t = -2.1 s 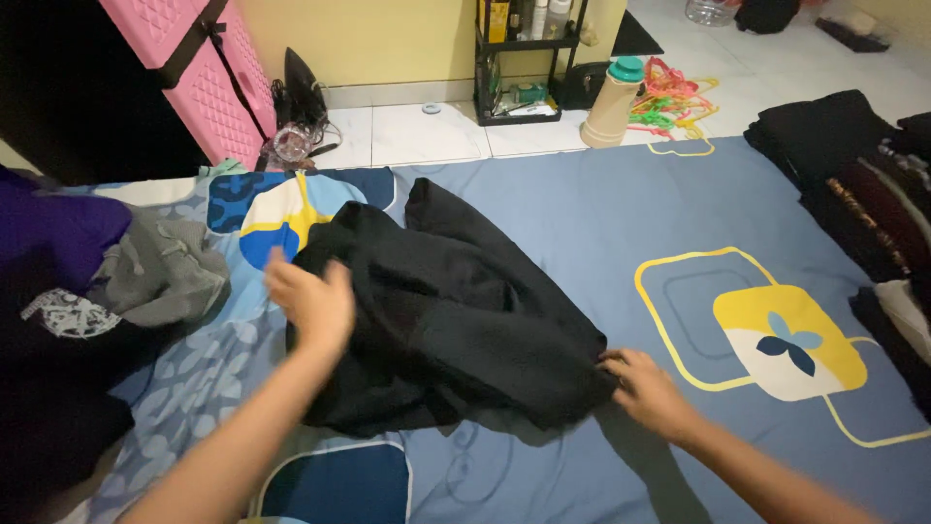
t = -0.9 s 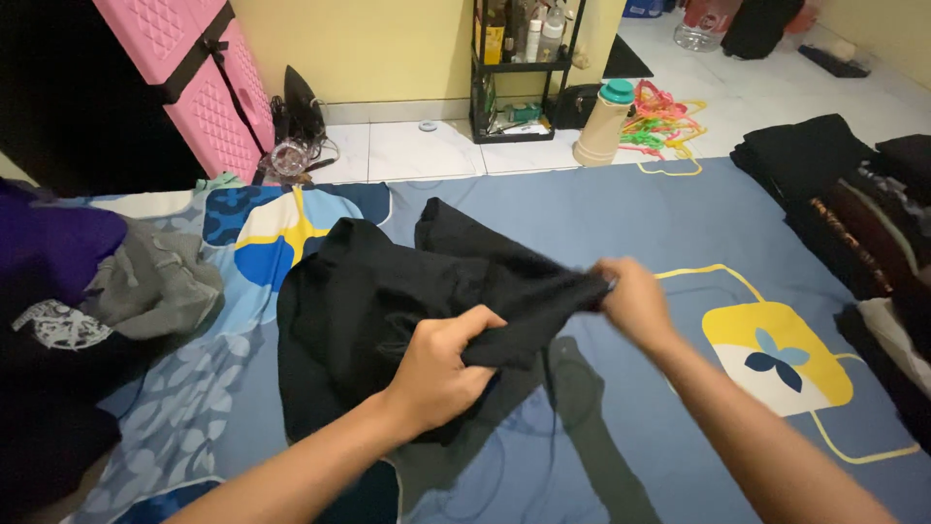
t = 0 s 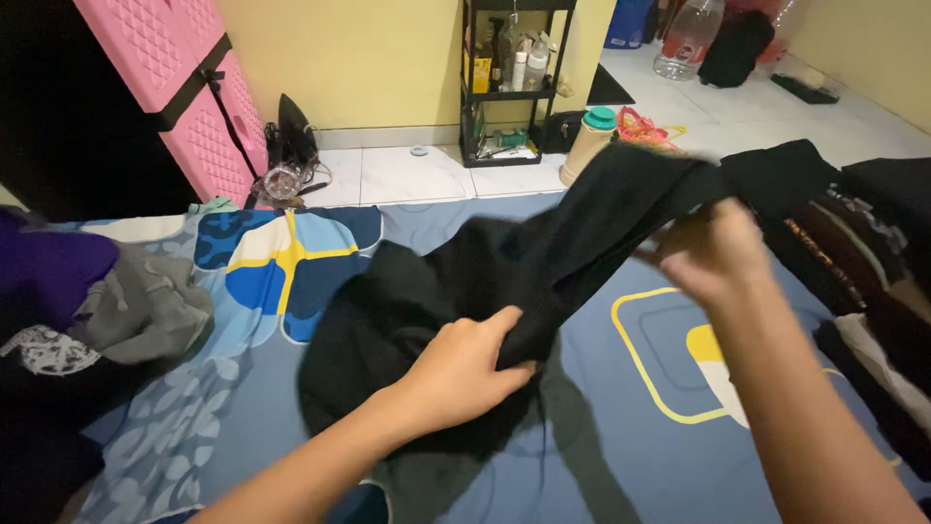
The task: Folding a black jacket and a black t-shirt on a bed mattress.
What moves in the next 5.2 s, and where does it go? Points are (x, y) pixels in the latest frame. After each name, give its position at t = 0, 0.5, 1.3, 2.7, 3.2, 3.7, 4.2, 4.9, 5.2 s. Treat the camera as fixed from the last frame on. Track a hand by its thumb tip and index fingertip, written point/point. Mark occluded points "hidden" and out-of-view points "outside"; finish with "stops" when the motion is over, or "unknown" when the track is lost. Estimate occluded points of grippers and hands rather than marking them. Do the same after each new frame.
black t-shirt with small logo: (473, 291) (634, 274) (512, 360) (476, 311) (500, 341) (516, 370) (515, 362) (512, 335) (511, 377)
left hand: (532, 368)/(510, 336) (559, 409)/(547, 393) (406, 379)/(415, 374) (336, 258)/(361, 257) (320, 287)/(339, 289) (361, 351)/(368, 372) (341, 345)/(354, 360) (286, 303)/(304, 311) (310, 377)/(323, 373)
right hand: (702, 179)/(667, 172) (692, 11)/(651, 15) (468, 464)/(468, 462) (750, 269)/(722, 260) (838, 350)/(835, 363) (690, 436)/(715, 434) (769, 389)/(791, 381) (910, 371)/(894, 381) (888, 360)/(865, 361)

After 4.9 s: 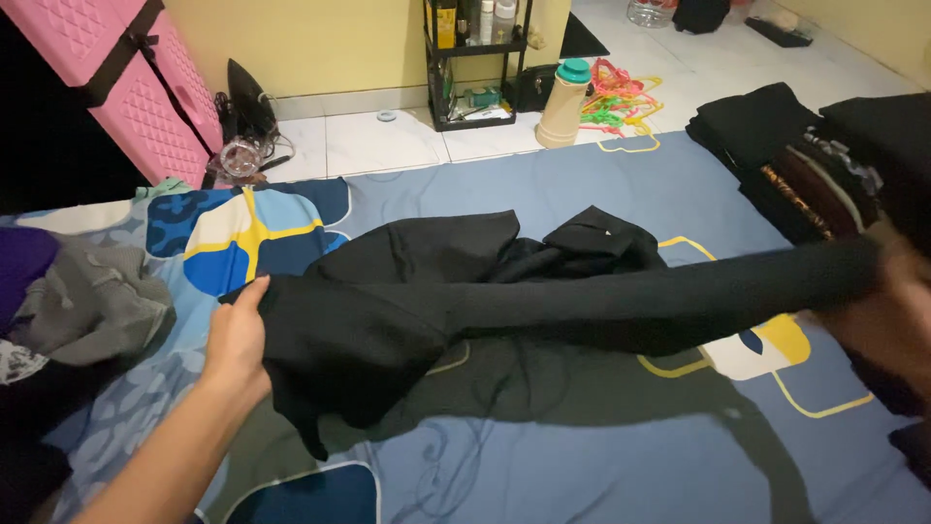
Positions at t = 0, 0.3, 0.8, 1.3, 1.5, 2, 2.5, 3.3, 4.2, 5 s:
black t-shirt with small logo: (502, 298) (503, 340) (501, 222) (426, 75) (450, 280) (483, 331) (490, 357) (482, 352) (455, 354) (426, 344)
left hand: (267, 279)/(287, 287) (300, 352)/(313, 348) (255, 115)/(238, 114) (80, 123)/(80, 87) (242, 351)/(225, 370) outside (258, 406)/(246, 428) (250, 366)/(233, 381) (216, 441)/(195, 423) (372, 330)/(361, 305)
right hand: (886, 310)/(870, 320) (866, 300)/(844, 303) (726, 147)/(707, 148) (861, 47)/(830, 71) (787, 286)/(774, 293) (749, 400)/(745, 405) (723, 381)/(730, 396) (689, 324)/(697, 339) (709, 417)/(700, 409) (501, 297)/(512, 295)

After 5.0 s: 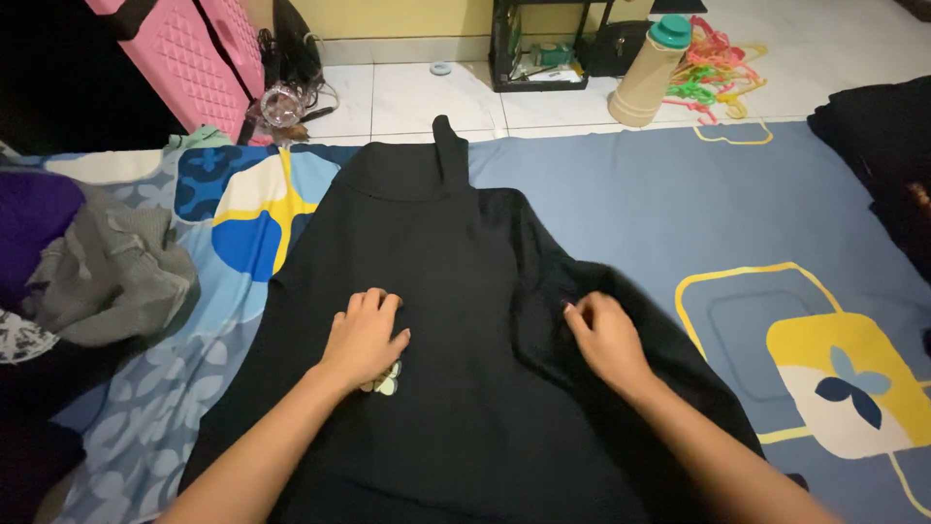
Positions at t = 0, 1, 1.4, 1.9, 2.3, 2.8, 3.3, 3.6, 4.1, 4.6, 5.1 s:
black t-shirt with small logo: (465, 357) (470, 348) (473, 347) (498, 342) (497, 340) (516, 328) (535, 303) (514, 281) (500, 295) (504, 301) (503, 309)
left hand: (405, 335)/(395, 303) (427, 304)/(416, 299) (426, 300)/(416, 296) (419, 301)/(411, 298) (365, 256)/(331, 241) (390, 222)/(339, 190) (336, 161)/(320, 156) (294, 110)/(278, 107) (329, 238)/(292, 216) (306, 245)/(281, 242) (260, 253)/(230, 260)
right hand: (560, 314)/(573, 311) (559, 267)/(600, 264) (599, 253)/(613, 264) (752, 177)/(762, 161) (683, 256)/(702, 247) (698, 246)/(722, 247) (740, 197)/(752, 196) (724, 137)/(742, 115) (630, 256)/(654, 227) (695, 262)/(722, 271) (713, 279)/(737, 285)

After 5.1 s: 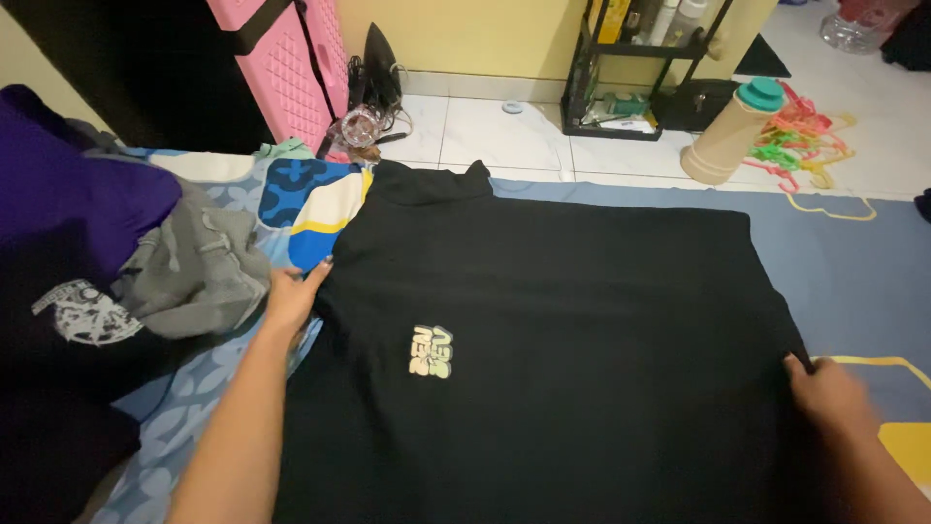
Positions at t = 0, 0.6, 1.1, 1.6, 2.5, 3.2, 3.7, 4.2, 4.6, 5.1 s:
black t-shirt with small logo: (553, 357) (546, 380) (547, 396) (536, 399) (536, 406) (538, 402) (528, 422) (519, 384) (517, 370) (511, 368)
left hand: (322, 266)/(293, 269) (336, 378)/(317, 368) (266, 433)/(254, 441) outside outside outside outside (262, 407)/(265, 398) (272, 377)/(271, 373) (276, 373)/(297, 360)
right hand: (789, 360)/(815, 371) (798, 466)/(823, 501) outside outside outside outside outside (896, 486)/(877, 471) (848, 417)/(850, 413) (801, 404)/(824, 404)

